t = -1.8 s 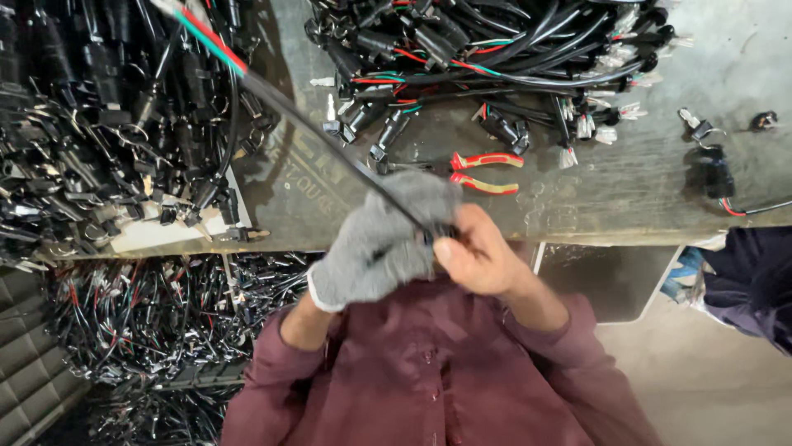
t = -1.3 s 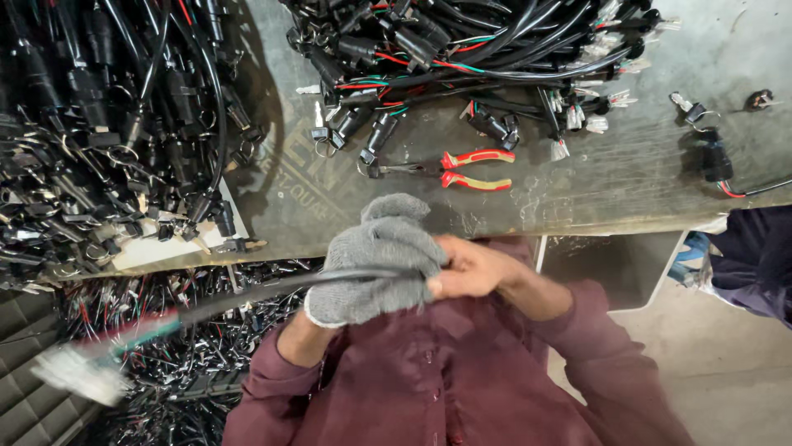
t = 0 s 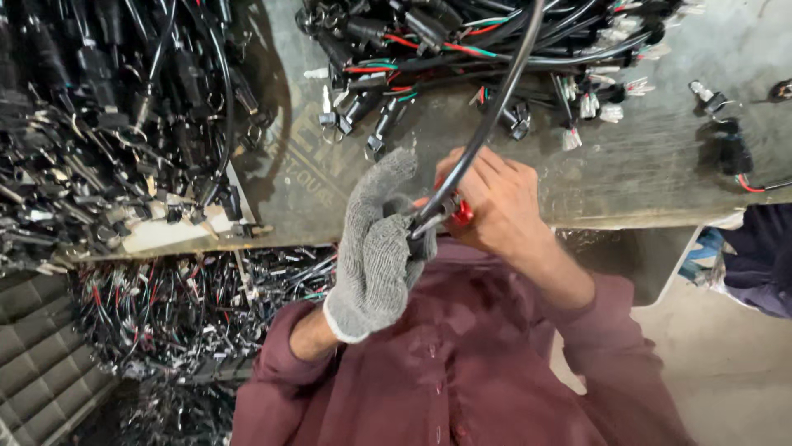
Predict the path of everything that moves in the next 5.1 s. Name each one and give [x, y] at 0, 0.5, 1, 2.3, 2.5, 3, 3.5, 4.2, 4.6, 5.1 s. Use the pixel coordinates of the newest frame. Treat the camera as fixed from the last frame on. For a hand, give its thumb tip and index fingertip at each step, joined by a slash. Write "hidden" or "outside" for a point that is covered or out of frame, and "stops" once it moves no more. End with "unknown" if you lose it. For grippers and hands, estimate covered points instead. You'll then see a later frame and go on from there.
red and yellow pliers: [458, 212] [447, 206] [459, 208] [461, 224] [461, 227] [458, 172] [472, 170] stops
black ignition switch with cable: [448, 186] [426, 183] [449, 177] [463, 220] [463, 221] [217, 155] hidden hidden hidden hidden
black ignition switch with cable: hidden hidden hidden hidden hidden hidden [451, 120] [420, 224] [438, 234] [522, 258]
left hand: [392, 217]/[419, 219] [432, 233]/[403, 174] [406, 228]/[401, 173] [430, 268]/[442, 199] [422, 272]/[441, 205] [237, 205]/[174, 139] [418, 192]/[375, 123] [378, 258]/[393, 238] [402, 276]/[418, 237] [465, 201]/[481, 171]
right hand: [425, 200]/[444, 174] [433, 215]/[438, 186] [444, 208]/[463, 193] [435, 218]/[443, 195] [431, 227]/[445, 204] [421, 192]/[459, 132] [498, 128]/[482, 115] [444, 252]/[456, 232] [558, 244]/[558, 188] [555, 312]/[489, 314]

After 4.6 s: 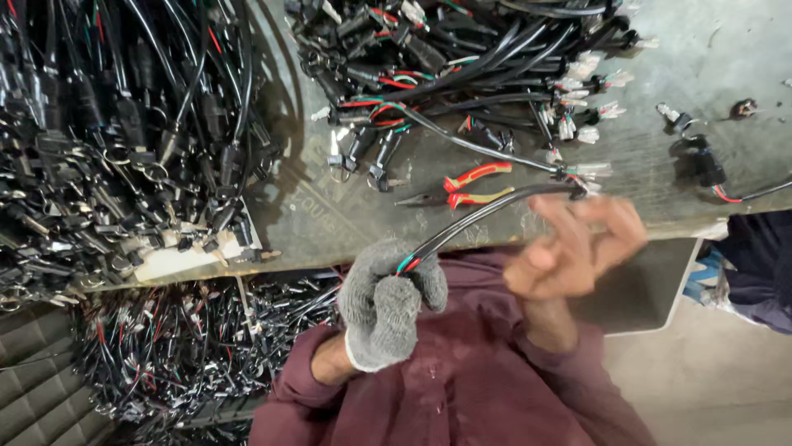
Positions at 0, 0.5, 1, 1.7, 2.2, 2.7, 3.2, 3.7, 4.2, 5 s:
black ignition switch with cable: [433, 245] [512, 264] [393, 248] [491, 242] [373, 204] [374, 241] [385, 209] [429, 183] [396, 265] [391, 172]
left hand: [401, 286]/[415, 250] [458, 217]/[472, 190] [398, 277]/[400, 274] [467, 263]/[463, 234] [402, 222]/[399, 201] [419, 239]/[393, 206] [420, 226]/[401, 183] [442, 235]/[415, 175] [440, 291]/[447, 261] [392, 217]/[393, 192]
right hand: [546, 252]/[545, 203] [538, 301]/[483, 316] [398, 294]/[398, 246] [693, 167]/[587, 244] [415, 246]/[407, 221] [444, 222]/[428, 200] [445, 224]/[432, 198] [452, 229]/[439, 223] [456, 276]/[416, 244] [442, 218]/[454, 171]

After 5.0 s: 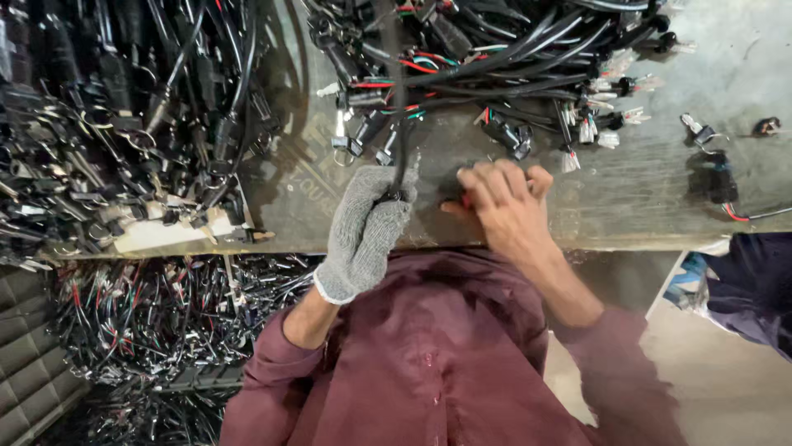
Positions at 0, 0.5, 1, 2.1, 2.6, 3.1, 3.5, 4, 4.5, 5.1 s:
red and yellow pliers: [468, 198] [461, 207] [459, 218] [448, 224] [437, 214] [451, 188] stops
black ignition switch with cable: [400, 161] [454, 199] [441, 200] [445, 195] [446, 202] hidden hidden hidden hidden hidden
black ignition switch with cable: hidden hidden hidden hidden hidden hidden [422, 170] [409, 197] [396, 227] [365, 194]
left hand: [398, 208]/[400, 182] [414, 251]/[403, 195] [429, 252]/[409, 186] [413, 240]/[409, 188] [417, 244]/[406, 189] [199, 162]/[80, 116] [423, 223]/[412, 186] [374, 190]/[375, 173] [299, 198]/[346, 168] [371, 201]/[380, 166]
right hand: [445, 210]/[463, 163] [434, 208]/[447, 191] [437, 223]/[445, 190] [429, 232]/[446, 213] [421, 228]/[428, 197] [444, 112]/[447, 76] [496, 131]/[495, 112] [498, 169]/[454, 201] [390, 249]/[409, 243] [474, 227]/[472, 177]

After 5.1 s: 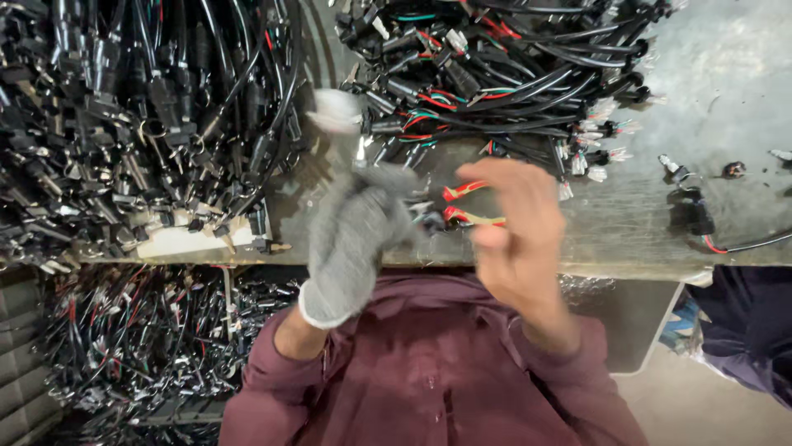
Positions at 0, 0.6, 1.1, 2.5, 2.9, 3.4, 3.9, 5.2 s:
red and yellow pliers: [458, 203] [458, 203] [458, 203] [458, 203] [458, 203] [458, 203] [488, 208] [463, 230]
black ignition switch with cable: [384, 204] [486, 230] [390, 213] [430, 188] [404, 238] [398, 178] [452, 205] [458, 222]
left hand: [389, 210]/[398, 181] [453, 265]/[463, 257] [420, 211]/[412, 188] [450, 259]/[460, 205] [436, 280]/[442, 258] [405, 214]/[408, 184] [424, 249]/[435, 234] [442, 289]/[435, 209]
right hand: [482, 231]/[479, 192] [711, 112]/[641, 113] [441, 214]/[435, 184] [446, 240]/[429, 227] [443, 277]/[409, 236] [422, 261]/[443, 199] [475, 223]/[462, 205] [434, 242]/[453, 225]

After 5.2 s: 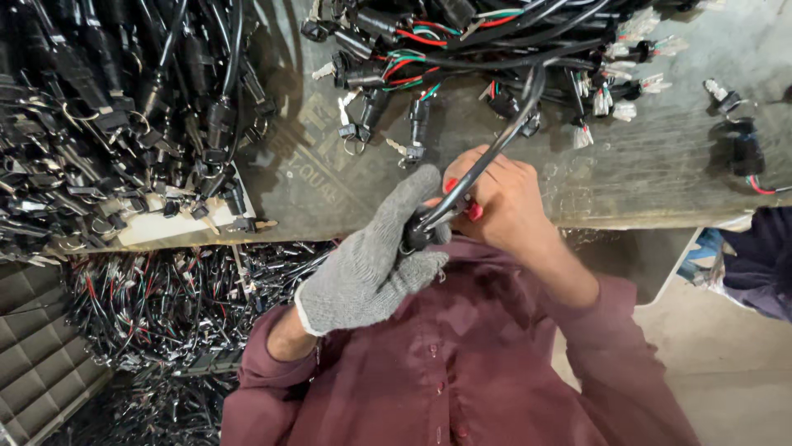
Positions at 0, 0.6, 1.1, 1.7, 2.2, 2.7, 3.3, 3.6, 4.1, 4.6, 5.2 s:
red and yellow pliers: [460, 201] [463, 215] [458, 218] [447, 161] [457, 158] stops
black ignition switch with cable: [452, 198] [453, 186] [453, 197] [211, 148] [53, 97] stops
black ignition switch with cable: hidden hidden hidden hidden [437, 68] [417, 108] [461, 175] [397, 225] [361, 200] [512, 284] [501, 177]
left hand: [441, 267]/[427, 177] [409, 236]/[404, 188] [426, 255]/[430, 183] [270, 172]/[214, 127] [408, 126]/[369, 52] [398, 146]/[383, 109] [417, 209]/[431, 201] [434, 210]/[445, 192] [360, 215]/[377, 191] [533, 332]/[515, 274] [430, 228]/[443, 232]
right hand: [433, 206]/[453, 185] [452, 223]/[465, 199] [424, 204]/[456, 191] [415, 182]/[446, 128] [447, 90]/[457, 70] [471, 122]/[455, 114] [520, 152]/[494, 131] [408, 256]/[399, 218] [417, 223]/[433, 205] outside/[666, 303] [781, 44]/[657, 109]

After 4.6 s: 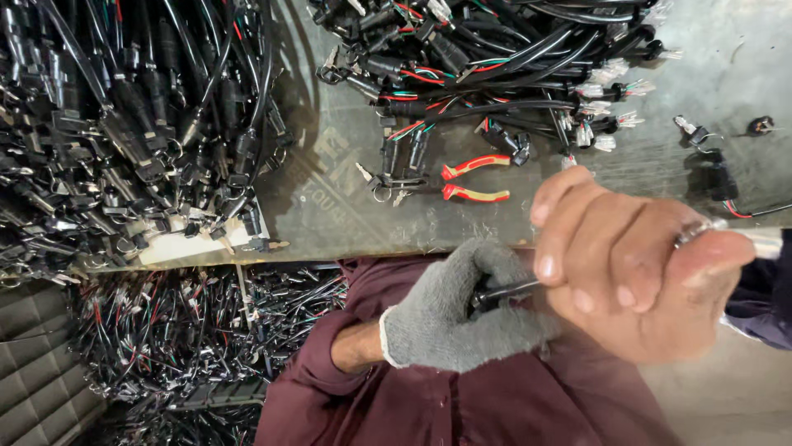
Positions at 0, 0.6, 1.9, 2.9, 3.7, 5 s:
black ignition switch with cable: [507, 292] [494, 194] [460, 208] [367, 195] [374, 235] [403, 185]
left hand: [530, 341]/[511, 287] [432, 240]/[444, 246] [460, 236]/[467, 214] [382, 207]/[381, 183] [421, 244]/[407, 200] [430, 235]/[434, 198]
right hand: [742, 242]/[644, 302] [715, 82]/[623, 135] [478, 188]/[427, 204] [429, 233]/[417, 208] [432, 239]/[424, 208] [435, 221]/[416, 204]

